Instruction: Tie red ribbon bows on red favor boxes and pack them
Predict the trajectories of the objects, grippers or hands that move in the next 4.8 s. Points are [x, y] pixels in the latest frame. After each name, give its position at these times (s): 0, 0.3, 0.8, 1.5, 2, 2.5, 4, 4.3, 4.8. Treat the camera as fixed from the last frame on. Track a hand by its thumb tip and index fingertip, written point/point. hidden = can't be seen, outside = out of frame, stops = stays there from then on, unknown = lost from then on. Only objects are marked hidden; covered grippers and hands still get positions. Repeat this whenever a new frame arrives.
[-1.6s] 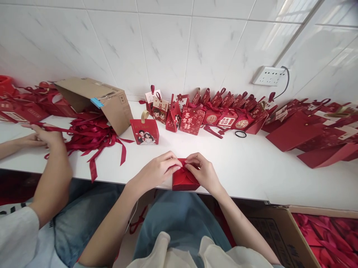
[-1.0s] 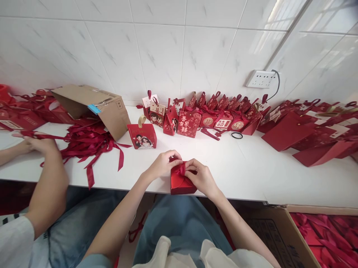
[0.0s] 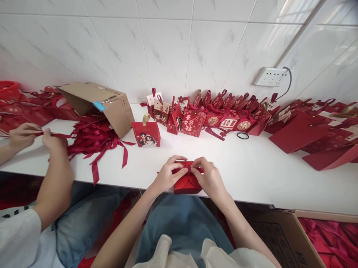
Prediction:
left hand: [187, 168]/[188, 173] [187, 167]/[186, 175] [187, 167]/[186, 177] [178, 169]/[177, 177] [179, 174]/[178, 179] [178, 173]/[175, 180] [190, 174]/[192, 172] [189, 173]/[193, 166] [189, 172]/[192, 166]
right hand: [193, 168]/[193, 168] [194, 169]/[194, 169] [191, 174]/[187, 173] [203, 172]/[196, 173] [199, 174]/[205, 187] [194, 171]/[199, 182] [193, 156]/[196, 160] [195, 154]/[199, 156] [196, 167]/[206, 179]

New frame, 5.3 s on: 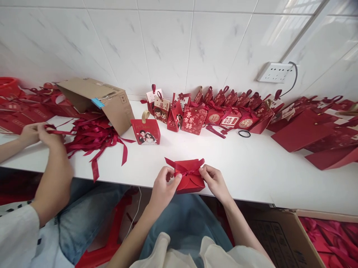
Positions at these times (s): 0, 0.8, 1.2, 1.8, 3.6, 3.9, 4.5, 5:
red favor box with ribbon bow: [189, 176] [189, 176] [189, 176] [188, 176] [191, 179] [192, 166] stops
left hand: [178, 172]/[174, 176] [177, 170]/[174, 179] [174, 170]/[173, 170] [182, 159]/[181, 161] [176, 170]/[179, 173] [187, 191]/[189, 201] [183, 166]/[180, 173] [192, 185]/[191, 190]
right hand: [200, 167]/[207, 179] [203, 166]/[208, 178] [205, 162]/[206, 175] [192, 152]/[193, 156] [190, 194]/[197, 170] [209, 170]/[216, 157] [209, 170]/[210, 171] [200, 177]/[196, 172]

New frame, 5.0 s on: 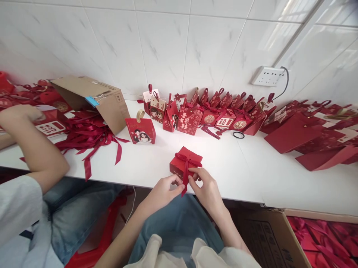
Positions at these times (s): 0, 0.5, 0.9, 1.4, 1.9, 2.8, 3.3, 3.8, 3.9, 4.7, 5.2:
red favor box with ribbon bow: [186, 166] [184, 163] [184, 164] [185, 165] [185, 165] [186, 169] [183, 156] [184, 171] [184, 170] [184, 166] [182, 167]
left hand: [184, 184]/[182, 189] [170, 156]/[173, 149] [176, 161]/[176, 162] [179, 159]/[178, 159] [180, 158]/[181, 159] [181, 169]/[184, 167] [182, 169]/[182, 165] [177, 162]/[178, 162] [175, 158]/[174, 160] [177, 156]/[177, 157] [177, 155]/[177, 157]
right hand: [192, 176]/[188, 171] [188, 173]/[188, 161] [186, 173]/[180, 168] [192, 174]/[188, 174] [193, 174]/[189, 175] [207, 129]/[203, 112] unknown

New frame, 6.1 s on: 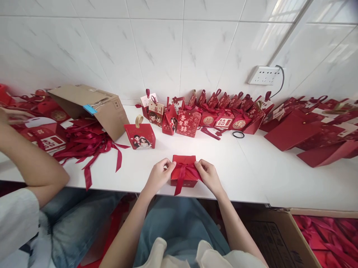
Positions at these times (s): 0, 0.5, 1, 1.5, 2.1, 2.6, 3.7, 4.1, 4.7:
left hand: [176, 162]/[169, 171] [174, 161]/[169, 171] [175, 161]/[170, 170] [175, 164]/[186, 167] [184, 167]/[186, 168] [183, 171]/[187, 167] [185, 179]/[189, 169] [185, 180]/[186, 174] [186, 178]/[189, 172]
right hand: [196, 161]/[201, 172] [198, 162]/[201, 173] [181, 172]/[179, 173] [184, 181]/[180, 180] [186, 187]/[182, 187] [198, 175]/[202, 187] [196, 184]/[185, 202] [196, 179]/[189, 190] [198, 186]/[200, 193]

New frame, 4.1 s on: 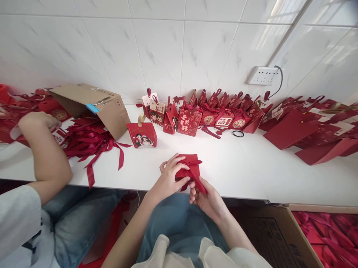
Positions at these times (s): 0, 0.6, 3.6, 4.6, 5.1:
red favor box with ribbon bow: [187, 169] [188, 169] [194, 164] hidden hidden
right hand: [198, 176]/[191, 186] [200, 182]/[202, 189] unknown

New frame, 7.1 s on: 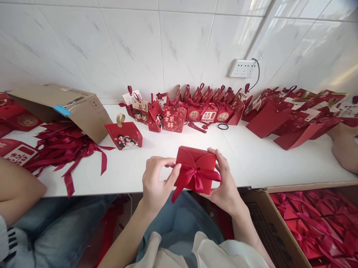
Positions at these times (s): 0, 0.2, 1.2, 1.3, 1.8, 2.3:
red favor box with ribbon bow: [196, 170] [198, 169] [357, 196] outside outside [312, 209]
left hand: [176, 165]/[176, 163] [173, 162]/[174, 162] [198, 181]/[210, 171] [199, 181]/[211, 171] [200, 182]/[210, 173] [201, 183]/[211, 172]
right hand: [195, 186]/[217, 150] [199, 183]/[223, 149] outside [354, 213]/outside outside [307, 215]/[336, 213]

